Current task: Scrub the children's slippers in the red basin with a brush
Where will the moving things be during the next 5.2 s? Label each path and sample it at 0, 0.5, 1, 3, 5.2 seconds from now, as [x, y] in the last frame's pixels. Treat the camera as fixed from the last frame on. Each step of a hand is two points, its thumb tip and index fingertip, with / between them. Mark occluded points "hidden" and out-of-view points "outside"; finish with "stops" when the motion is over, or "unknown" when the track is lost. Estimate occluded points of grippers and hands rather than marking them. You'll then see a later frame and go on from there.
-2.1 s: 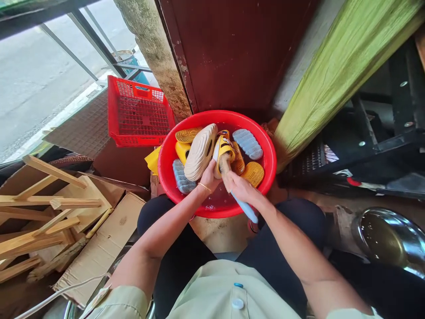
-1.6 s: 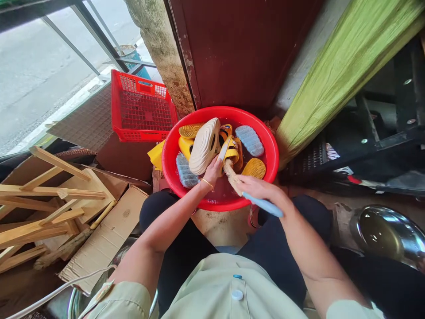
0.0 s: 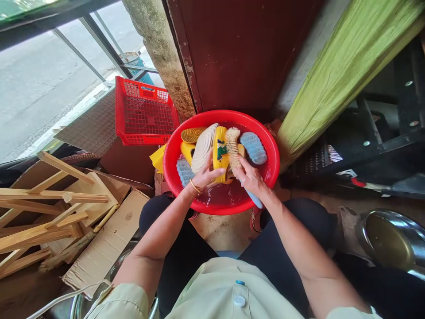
scrub brush with blue handle: [241, 165] [239, 162] [245, 165] [272, 180] [270, 173]
yellow slipper with green cartoon decoration: [221, 153] [223, 159] [217, 155] [224, 159] [246, 170]
left hand: [224, 168]/[221, 151] [214, 156]/[220, 155] [204, 152]/[219, 151] [222, 157]/[221, 155] [250, 174]/[242, 164]
right hand: [235, 169]/[233, 155] [239, 169]/[238, 155] [239, 167]/[239, 155] [263, 173]/[258, 163] [263, 166]/[260, 163]

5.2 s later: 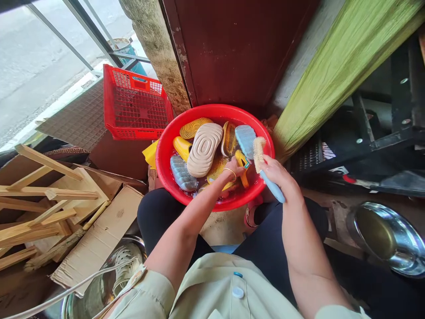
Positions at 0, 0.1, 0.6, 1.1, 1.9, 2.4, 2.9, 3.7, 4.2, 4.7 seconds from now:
scrub brush with blue handle: [266, 169] [266, 169] [245, 171] [240, 168] [244, 171] [247, 169] [256, 169] [274, 160] [274, 160] [262, 162]
yellow slipper with green cartoon decoration: [242, 167] [243, 166] [230, 158] [219, 162] [216, 160] [222, 163] [230, 160] [221, 175] stops
left hand: [247, 170]/[238, 161] [243, 169]/[238, 161] [232, 161]/[230, 149] [221, 172]/[220, 152] [210, 162]/[213, 150] [218, 167]/[221, 158] [220, 172]/[224, 157] [257, 152]/[244, 134] [256, 149]/[242, 135] [228, 145]/[232, 138]
right hand: [259, 163]/[257, 160] [258, 165]/[256, 160] [240, 166]/[235, 163] [234, 164]/[230, 158] [237, 164]/[233, 163] [242, 164]/[241, 156] [245, 167]/[246, 166] [269, 152]/[267, 145] [269, 153]/[267, 146] [256, 157]/[252, 149]

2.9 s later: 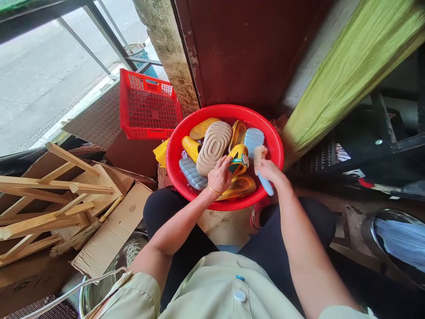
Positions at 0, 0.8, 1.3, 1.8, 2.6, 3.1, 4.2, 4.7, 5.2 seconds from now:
scrub brush with blue handle: [263, 170] [282, 161] [283, 162] [270, 164] [250, 159] [241, 168] [222, 170] [239, 171] [239, 164]
yellow slipper with green cartoon decoration: [238, 160] [229, 175] stops
light blue child's slipper: [254, 142] [261, 138] [260, 141] [251, 147] [231, 165] [229, 166] hidden [207, 151] [219, 161]
left hand: [227, 172]/[231, 158] [265, 153]/[251, 134] [264, 150]/[249, 136] [236, 145]/[240, 138] [222, 159]/[230, 159] [226, 160]/[227, 156] unknown
right hand: [253, 167]/[253, 167] [277, 153]/[275, 146] [277, 155]/[275, 146] [264, 158]/[260, 150] [249, 165]/[245, 154] [244, 175]/[237, 161] [226, 182]/[219, 168] [239, 178]/[234, 166] [239, 171]/[236, 159]

